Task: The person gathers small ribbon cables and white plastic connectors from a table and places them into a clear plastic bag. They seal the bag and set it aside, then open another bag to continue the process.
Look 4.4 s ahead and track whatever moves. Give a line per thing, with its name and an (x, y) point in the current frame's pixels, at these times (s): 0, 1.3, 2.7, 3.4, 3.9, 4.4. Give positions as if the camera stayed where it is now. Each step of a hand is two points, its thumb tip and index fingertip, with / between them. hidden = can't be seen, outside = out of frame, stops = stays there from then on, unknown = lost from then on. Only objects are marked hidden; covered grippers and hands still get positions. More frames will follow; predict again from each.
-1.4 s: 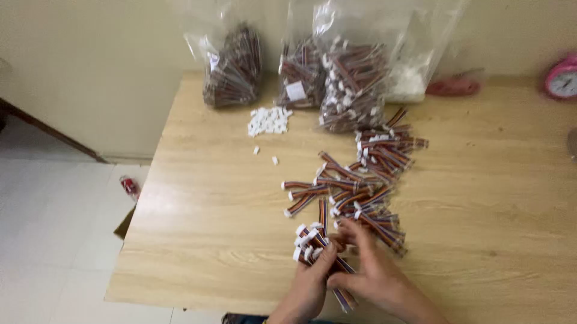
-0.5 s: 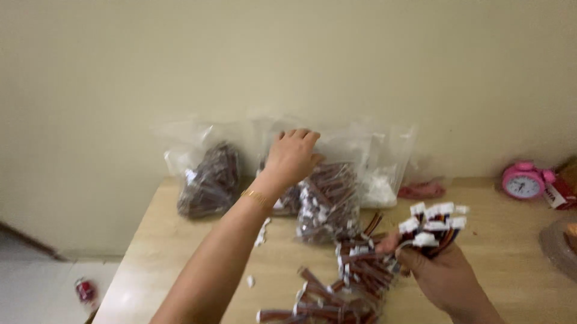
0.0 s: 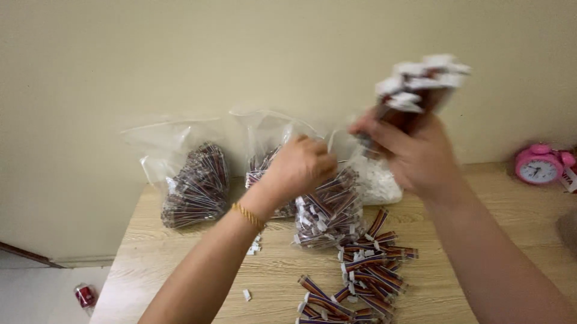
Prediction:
clear zip bag of ribbon cables: (330, 198) (333, 216) (316, 187) (306, 199) (301, 212) (301, 212)
left hand: (333, 167)/(321, 169) (322, 217)/(303, 217) unknown
right hand: (367, 126)/(365, 123) (344, 181)/(342, 162) (356, 148)/(367, 161) (338, 143)/(345, 151) outside unknown

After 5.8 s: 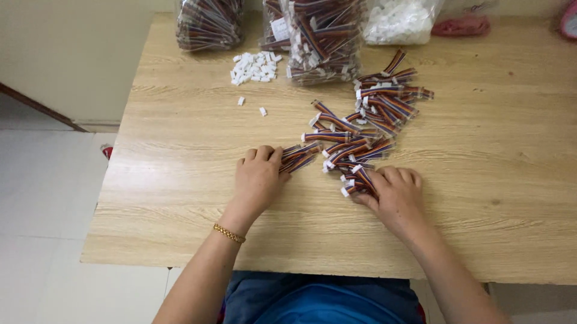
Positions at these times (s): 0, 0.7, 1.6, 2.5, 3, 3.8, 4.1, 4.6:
bundle of ribbon cables: (361, 182) (367, 167) (355, 212) (393, 214) (293, 193) (276, 171) (283, 151) outside
small bunch of ribbon cables: (296, 157) (290, 161) (294, 162) (283, 165) (273, 164) hidden hidden hidden
left hand: (288, 178)/(280, 152) (277, 178)/(274, 155) (348, 196)/(363, 189) (278, 204)/(272, 180) (258, 198)/(253, 173) (263, 173)/(256, 142) (241, 147)/(227, 116) outside
right hand: (358, 199)/(365, 173) (373, 178)/(372, 165) (345, 219)/(343, 196) (389, 225)/(400, 216) (294, 196)/(285, 181) (280, 164)/(278, 160) (291, 164)/(274, 139) outside

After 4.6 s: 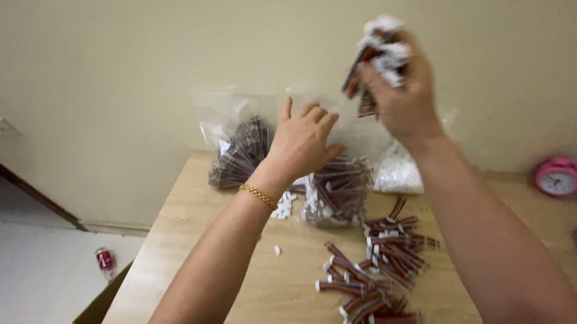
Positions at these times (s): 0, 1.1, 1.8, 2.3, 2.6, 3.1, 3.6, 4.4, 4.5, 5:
clear zip bag of ribbon cables: (337, 182) (337, 185) (342, 177) (344, 184) (344, 175) (336, 183) (327, 193) stops
bundle of ribbon cables: hidden (350, 273) (350, 273) (350, 273) (350, 273) (350, 273) (341, 269) (368, 274) (358, 276) (372, 289)
left hand: (344, 148)/(336, 116) (326, 172)/(311, 159) (319, 147)/(310, 151) (323, 143)/(314, 148) (323, 124)/(317, 132) unknown
right hand: (358, 63)/(371, 41) (357, 135)/(358, 120) (390, 153)/(391, 152) (391, 147)/(392, 147) (399, 134)/(399, 134) (392, 207)/(373, 192) (336, 281)/(347, 267) (351, 266)/(352, 265) (344, 270)/(343, 268) (364, 264)/(357, 266)

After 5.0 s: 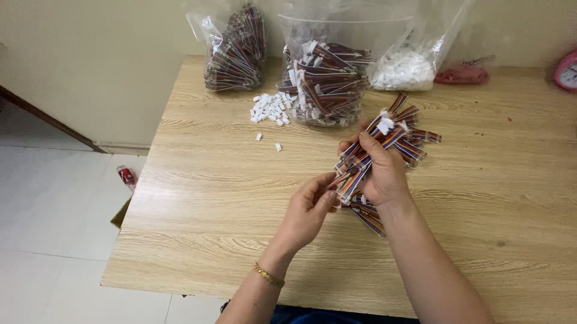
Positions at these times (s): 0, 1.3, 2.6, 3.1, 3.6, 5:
bundle of ribbon cables: (368, 157) (352, 164) (339, 24) hidden hidden hidden
bundle of ribbon cables: (366, 215) (366, 215) (366, 215) (364, 206) (359, 202) (340, 205)
left hand: (335, 193)/(335, 174) (322, 184)/(313, 158) (316, 33)/(313, 14) (307, 161)/(305, 142) (303, 208)/(298, 200) (372, 232)/(346, 166)
right hand: (362, 133)/(355, 136) (335, 161)/(326, 155) (336, 43)/(334, 36) (372, 225)/(361, 174) (366, 220)/(373, 198) (335, 197)/(330, 189)

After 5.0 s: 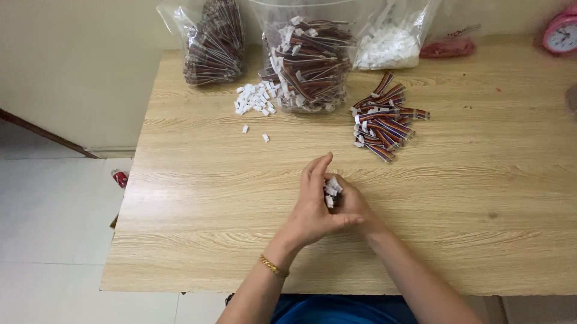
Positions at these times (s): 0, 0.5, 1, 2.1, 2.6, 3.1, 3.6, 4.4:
bundle of ribbon cables: (333, 192) (384, 102) outside hidden hidden hidden hidden hidden
bundle of ribbon cables: (382, 130) hidden hidden (375, 125) (382, 128) (367, 149) (364, 167) (361, 169)
left hand: (360, 219)/(330, 153) (325, 120)/(318, 86) (296, 5)/outside (293, 67)/(283, 27) (343, 172)/(336, 138) (362, 150)/(354, 129) (353, 166)/(351, 142) (349, 167)/(350, 141)
right hand: (325, 185)/(320, 177) (355, 120)/(360, 110) outside (366, 150)/(378, 104) (381, 140)/(390, 123) (356, 155)/(352, 144) (344, 184)/(351, 166) (352, 170)/(361, 154)

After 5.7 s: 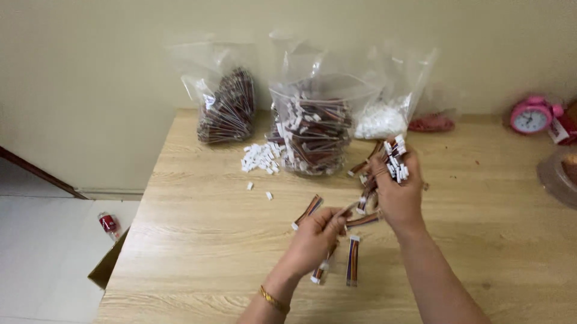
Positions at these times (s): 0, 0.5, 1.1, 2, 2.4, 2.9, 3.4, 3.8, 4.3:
bundle of ribbon cables: (393, 162) (314, 62) hidden hidden hidden hidden hidden hidden hidden
small bunch of ribbon cables: (323, 265) (321, 229) (321, 229) (360, 229) (380, 251) (383, 258) (369, 237) (369, 239) (377, 238)
single ribbon cable: (307, 212) (307, 212) (307, 212) (301, 215) (359, 219) hidden hidden hidden hidden
small bunch of ribbon cables: hidden hidden hidden hidden hidden (344, 232) (341, 247) (337, 253) (335, 248)
left hand: (343, 220)/(348, 219) (306, 148)/(311, 141) (275, 168)/(277, 165) (304, 216)/(295, 221) (349, 224)/(343, 220) (327, 237)/(331, 231) (345, 255)/(340, 249) (348, 257)/(347, 250) (340, 247)/(343, 240)
right hand: (377, 155)/(386, 146) (310, 79)/(302, 70) (332, 72)/(327, 62) (364, 234)/(364, 228) (374, 258)/(381, 251) (381, 261)/(389, 254) (355, 231)/(355, 234) (353, 234)/(356, 239) (354, 238)/(350, 240)

